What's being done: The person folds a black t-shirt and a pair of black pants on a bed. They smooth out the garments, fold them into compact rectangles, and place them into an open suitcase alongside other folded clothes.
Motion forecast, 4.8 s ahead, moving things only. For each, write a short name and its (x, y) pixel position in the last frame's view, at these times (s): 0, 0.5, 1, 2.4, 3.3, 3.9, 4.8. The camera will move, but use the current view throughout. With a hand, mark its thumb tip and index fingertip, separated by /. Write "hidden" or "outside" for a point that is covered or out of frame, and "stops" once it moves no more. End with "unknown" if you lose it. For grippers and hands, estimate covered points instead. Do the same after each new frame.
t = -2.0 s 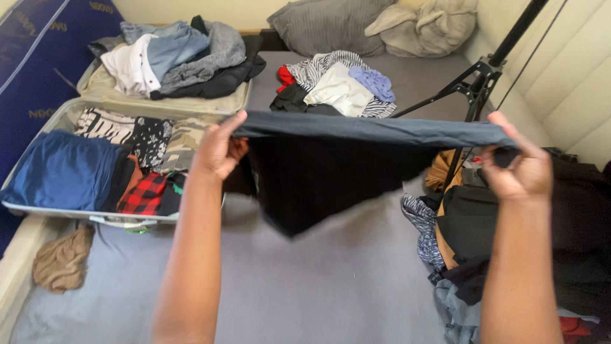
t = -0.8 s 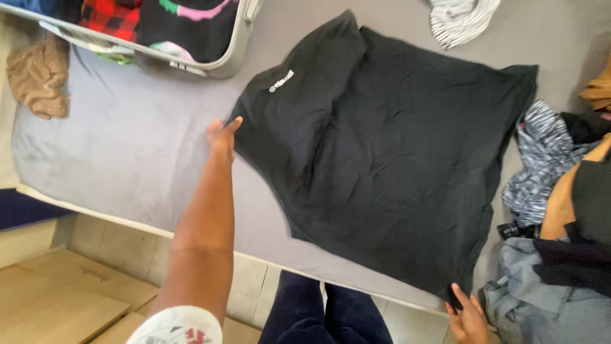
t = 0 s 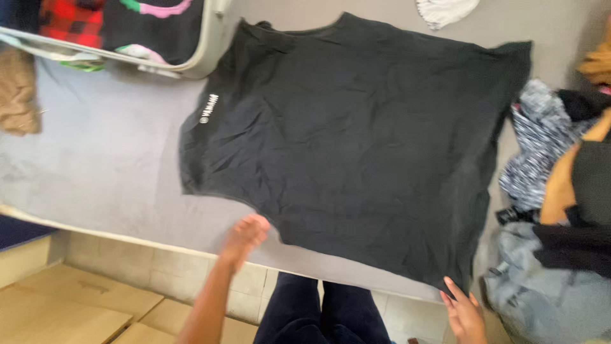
black sleeveless Yamaha t-shirt: (358, 143) (357, 151) (357, 138) (357, 138) (357, 138) (357, 138) (371, 93)
left hand: (258, 224)/(261, 222) (290, 250)/(279, 259) (337, 226)/(328, 196) (292, 56)/(274, 16) (344, 129)/(346, 91) (301, 223)/(316, 190) (195, 111)/(200, 104)
right hand: (447, 282)/(454, 277) (454, 287)/(457, 287) (354, 228)/(362, 195) (400, 83)/(423, 58) (434, 17)/outside (386, 225)/(404, 201) (511, 181)/(510, 169)

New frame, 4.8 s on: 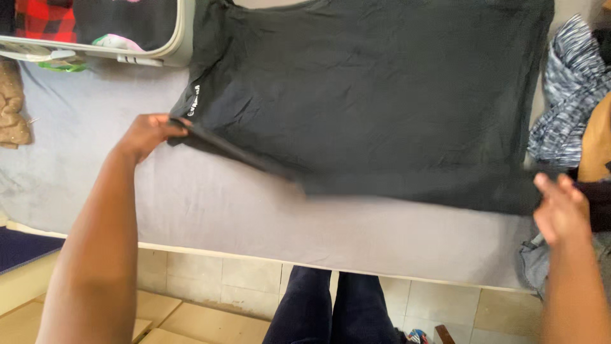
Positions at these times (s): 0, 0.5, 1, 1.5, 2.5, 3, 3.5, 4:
black sleeveless Yamaha t-shirt: (368, 105) (366, 80) (365, 81) (363, 88) (365, 87) (372, 87) (348, 93) (348, 93)
left hand: (181, 134)/(188, 127) (174, 120)/(171, 126) (180, 132)/(168, 122) (332, 117)/(323, 110) (338, 163)/(317, 152) (322, 180)/(319, 176) (344, 153)/(330, 121) (288, 181)/(260, 152)
right hand: (532, 195)/(529, 181) (524, 163)/(523, 170) (505, 146)/(514, 158) (526, 144)/(525, 152) (511, 149)/(528, 156) (526, 111)/(542, 110) (420, 140)/(450, 115) (435, 166)/(467, 144)

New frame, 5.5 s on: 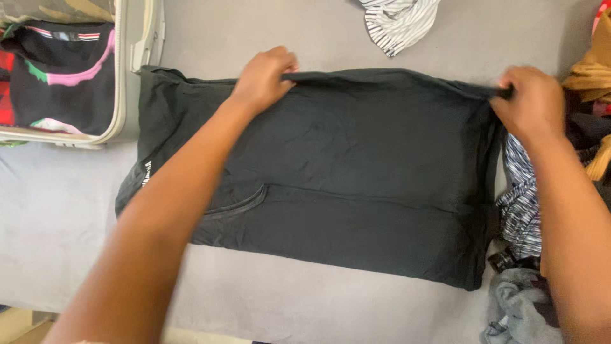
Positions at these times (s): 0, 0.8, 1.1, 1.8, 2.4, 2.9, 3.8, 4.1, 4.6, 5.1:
black sleeveless Yamaha t-shirt: (325, 167) (319, 191) (313, 188) (318, 178) (310, 177) (310, 174) (321, 199) (321, 199) (321, 199) (362, 213)
left hand: (291, 83)/(290, 72) (273, 205)/(275, 197) (269, 139)/(265, 118) (177, 118)/(179, 111) (159, 141)/(154, 126) (128, 125)/(124, 117) (211, 143)/(178, 115) (235, 144)/(200, 117) (461, 253)/(493, 236) (571, 318)/(598, 292)
right hand: (499, 102)/(508, 97) (504, 223)/(497, 214) (462, 151)/(475, 146) (495, 136)/(492, 133) (463, 136)/(470, 143) (492, 130)/(495, 140) (451, 175)/(485, 151) (472, 199)/(508, 180) (455, 302)/(445, 290) (506, 256)/(487, 227)

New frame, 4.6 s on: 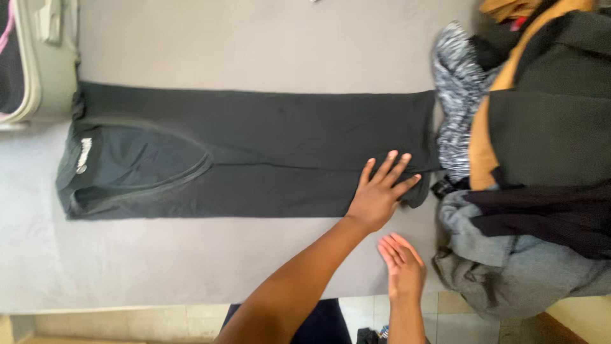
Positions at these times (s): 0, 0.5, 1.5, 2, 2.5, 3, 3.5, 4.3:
black sleeveless Yamaha t-shirt: (258, 155) (296, 166) (224, 161) (219, 151) (219, 151) (225, 158) (255, 165) (210, 156)
left hand: (398, 196)/(421, 175) (481, 229)/(498, 201) (257, 156)/(247, 132) (256, 108)/(243, 79) (274, 165)/(259, 137) (296, 177)/(291, 150) (302, 160)/(311, 140) (171, 149)/(132, 104)
right hand: (403, 246)/(395, 239) (433, 190)/(418, 169) (278, 165)/(290, 138) (297, 119)/(313, 91) (303, 157)/(312, 131) (324, 162)/(339, 160) (323, 176)/(337, 150) (204, 203)/(206, 163)

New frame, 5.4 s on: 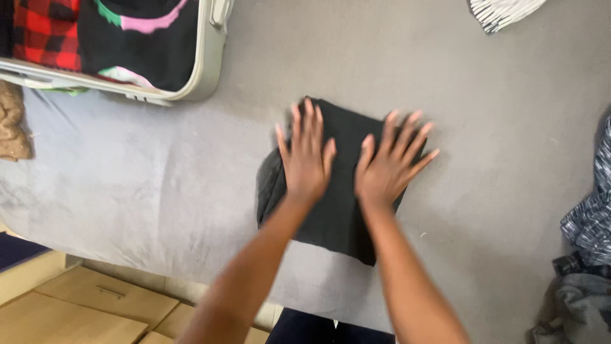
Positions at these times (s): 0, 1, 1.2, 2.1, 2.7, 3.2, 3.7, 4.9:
black sleeveless Yamaha t-shirt: (339, 182) (425, 214) (483, 226) (438, 241) (423, 211) (435, 210) (412, 193) (409, 237)
left hand: (332, 143)/(315, 111) (407, 155)/(420, 136) (393, 163)/(406, 161) (358, 182)/(388, 158) (377, 134)/(377, 129) (365, 131)/(362, 115) (364, 118)/(359, 108) (338, 248)/(310, 214)
right hand: (369, 138)/(396, 113) (459, 268)/(472, 263) (531, 307)/(549, 301) (390, 182)/(406, 185) (398, 152)/(399, 148) (405, 178)/(424, 158) (429, 167)/(454, 143) (435, 273)/(499, 273)

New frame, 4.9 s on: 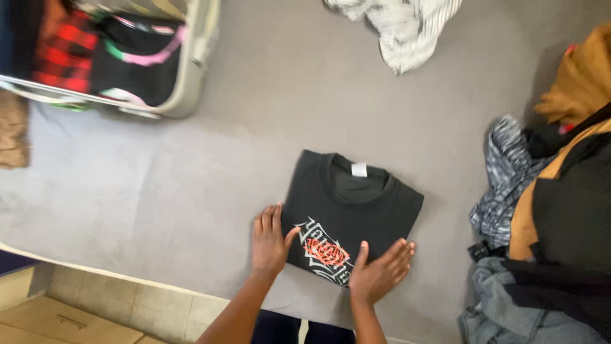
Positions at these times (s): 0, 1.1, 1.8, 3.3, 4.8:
black sleeveless Yamaha t-shirt: (346, 218) outside outside outside outside
left hand: (297, 229)/(276, 205) outside outside outside outside
right hand: (365, 243)/(405, 239) outside (120, 262)/(123, 259) (80, 53)/(74, 59) outside

